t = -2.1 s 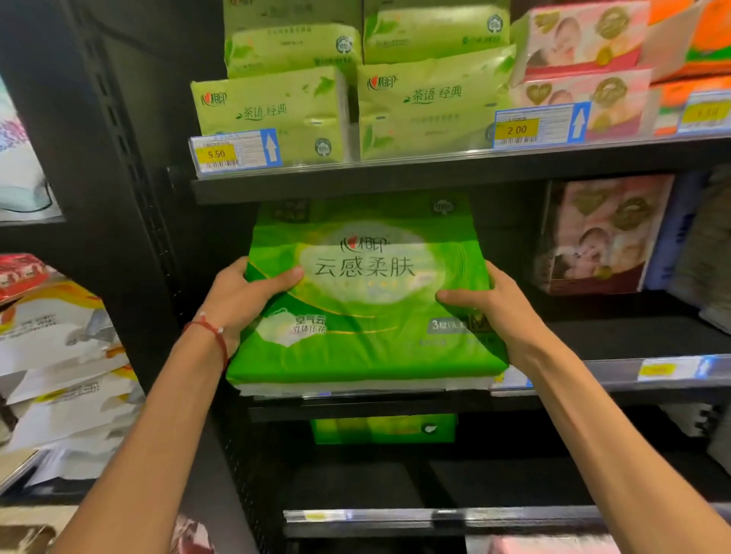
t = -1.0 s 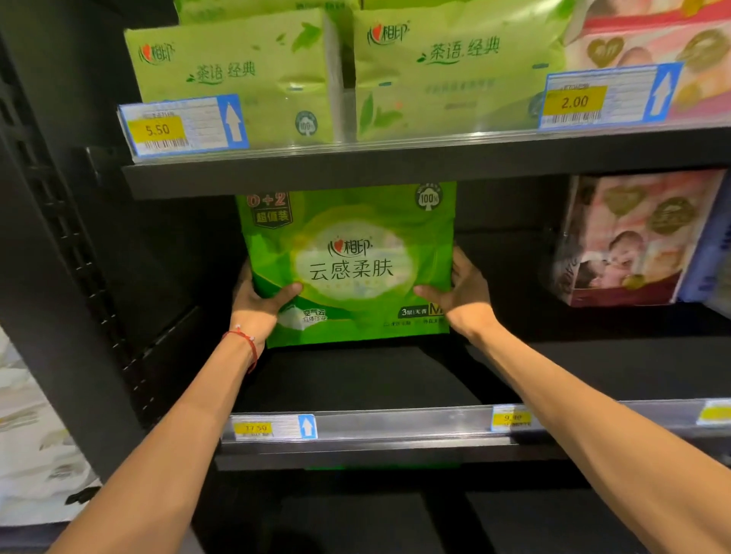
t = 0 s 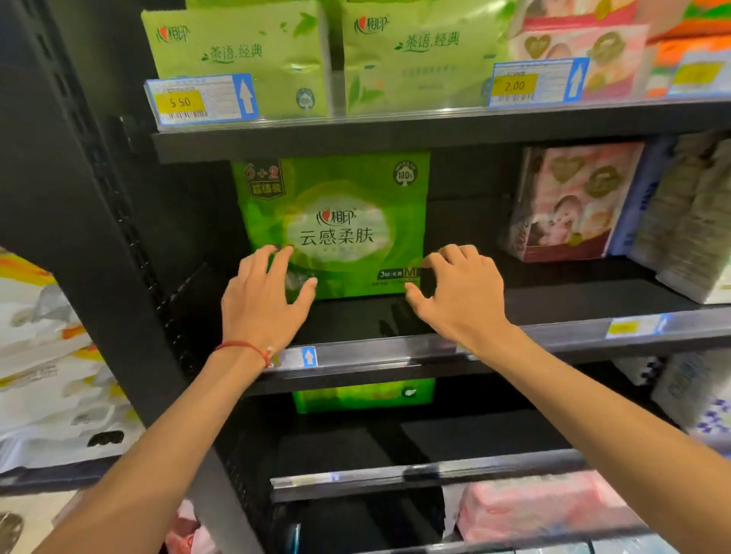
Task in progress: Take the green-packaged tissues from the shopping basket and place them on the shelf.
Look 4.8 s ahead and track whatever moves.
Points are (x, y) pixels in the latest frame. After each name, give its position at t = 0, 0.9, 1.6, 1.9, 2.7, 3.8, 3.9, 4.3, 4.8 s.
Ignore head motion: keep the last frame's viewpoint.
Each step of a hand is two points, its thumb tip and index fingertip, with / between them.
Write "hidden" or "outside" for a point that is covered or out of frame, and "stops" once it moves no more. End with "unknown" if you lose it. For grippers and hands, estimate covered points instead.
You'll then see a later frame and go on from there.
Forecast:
left hand: (312, 279)/(286, 253) outside/(499, 512) outside outside unknown
right hand: (409, 288)/(431, 277) outside outside unknown

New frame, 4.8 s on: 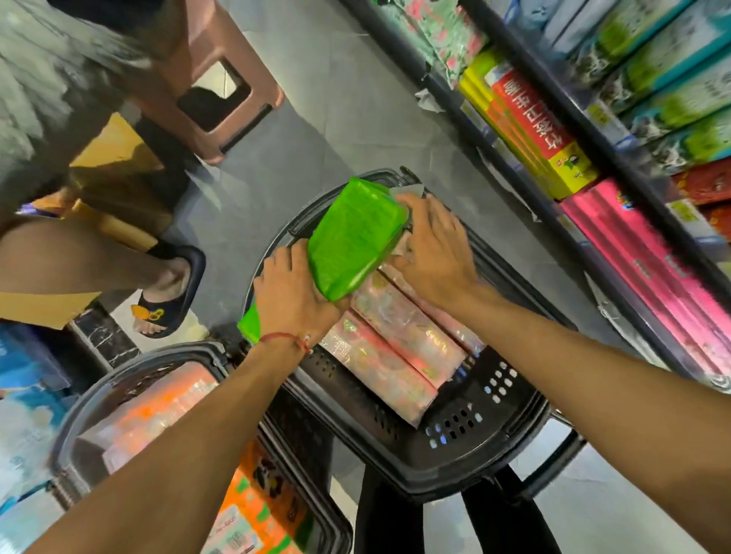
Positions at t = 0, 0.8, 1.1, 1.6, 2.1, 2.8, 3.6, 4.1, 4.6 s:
large green tissue pack: (340, 251) (328, 241) (290, 243) (299, 356) (472, 530) hidden hidden hidden hidden
left hand: (355, 296)/(304, 248) (344, 283)/(294, 235) (309, 299)/(248, 237) (204, 448)/(153, 370) outside unknown
right hand: (390, 257)/(405, 198) (406, 270)/(444, 194) (427, 258)/(434, 197) (400, 302)/(421, 286) (563, 457)/(525, 368) unknown

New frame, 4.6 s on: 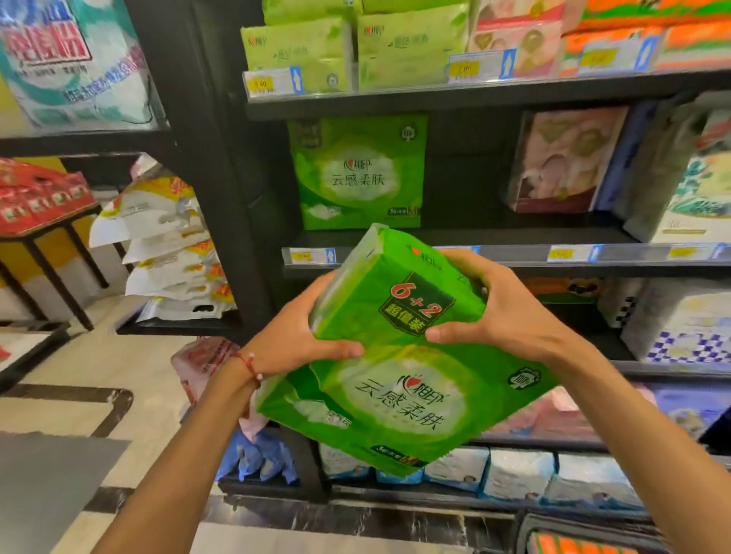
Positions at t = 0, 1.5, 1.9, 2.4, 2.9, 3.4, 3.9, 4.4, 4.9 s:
large green tissue pack: (402, 360) (354, 274) (353, 224) (359, 158) (360, 186) (371, 181) (391, 186) (373, 208) (373, 197)
left hand: (366, 349)/(352, 271) (277, 244)/(281, 225) (298, 222)/(285, 205) (277, 240)/(260, 211) (314, 215)/(295, 191) (318, 200)/(295, 179) (363, 203)/(335, 143) (372, 236)/(361, 163) (300, 196)/(271, 175)
right hand: (429, 336)/(426, 260) (388, 257)/(421, 229) (383, 220)/(407, 187) (381, 190)/(411, 164) (384, 210)/(406, 176) (389, 203)/(411, 182) (419, 220)/(461, 198) (404, 221)/(453, 168) (407, 214)/(428, 192)

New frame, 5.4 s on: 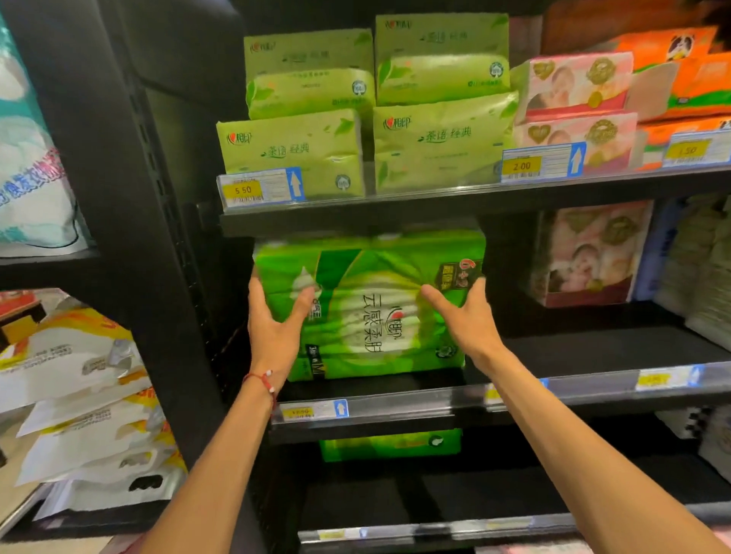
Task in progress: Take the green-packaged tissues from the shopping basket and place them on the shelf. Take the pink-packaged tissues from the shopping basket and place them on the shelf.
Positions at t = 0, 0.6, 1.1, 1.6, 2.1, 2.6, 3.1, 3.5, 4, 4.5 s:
large green tissue pack: (372, 308) (367, 302) (361, 297) (361, 297) (361, 297) (361, 297) hidden hidden hidden hidden
left hand: (311, 290)/(274, 261) (319, 286)/(276, 268) (347, 406)/(328, 368) outside outside outside unknown
right hand: (424, 288)/(455, 272) (420, 304)/(443, 295) (449, 413)/(469, 394) outside outside outside unknown

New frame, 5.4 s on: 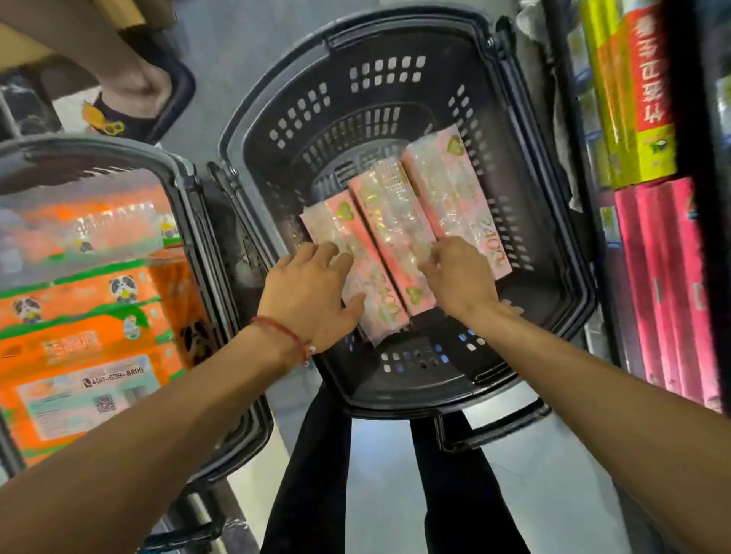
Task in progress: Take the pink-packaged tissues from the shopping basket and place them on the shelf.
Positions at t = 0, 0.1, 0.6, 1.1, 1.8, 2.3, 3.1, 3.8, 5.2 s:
pink tissue pack with baby picture: (396, 236) (396, 236) (394, 232) (396, 231) (422, 256) (536, 275) (590, 457) hidden hidden
left hand: (363, 294)/(345, 261) (364, 291)/(348, 259) (359, 294)/(343, 229) (397, 298)/(341, 233) (394, 280)/(346, 225) (465, 269)/(499, 157) unknown
right hand: (425, 259)/(435, 269) (433, 259)/(435, 263) (419, 265)/(429, 271) (418, 264)/(429, 283) (468, 283)/(492, 311) (683, 330)/(670, 358) outside unknown

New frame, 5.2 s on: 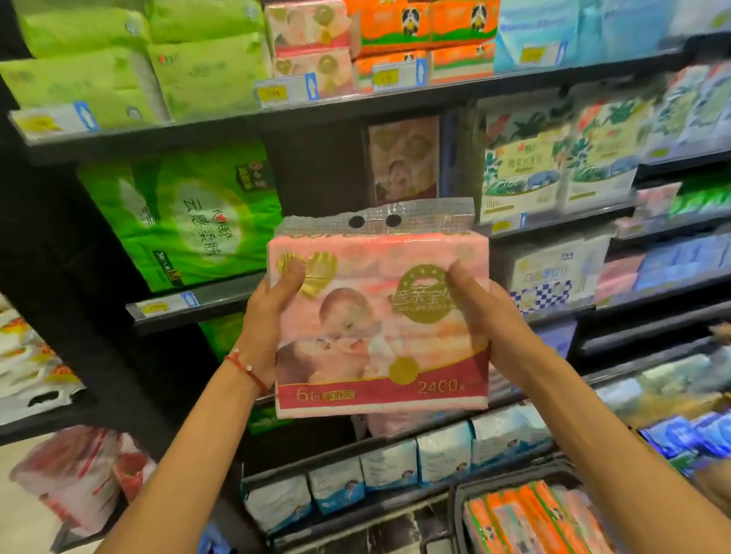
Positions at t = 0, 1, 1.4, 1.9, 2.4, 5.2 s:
pink tissue pack with baby picture: (382, 320) (338, 280) (347, 240) (353, 222) (342, 234) (333, 186)
left hand: (305, 260)/(317, 264) (281, 255)/(288, 236) (291, 207)/(296, 205) (303, 207)/(298, 216) (274, 243)/(234, 248) (326, 186)/(307, 178)
right hand: (452, 267)/(427, 275) (411, 242)/(388, 256) (412, 195)/(390, 212) (415, 225)/(415, 234) (381, 251)/(388, 234) (355, 199)/(364, 177)

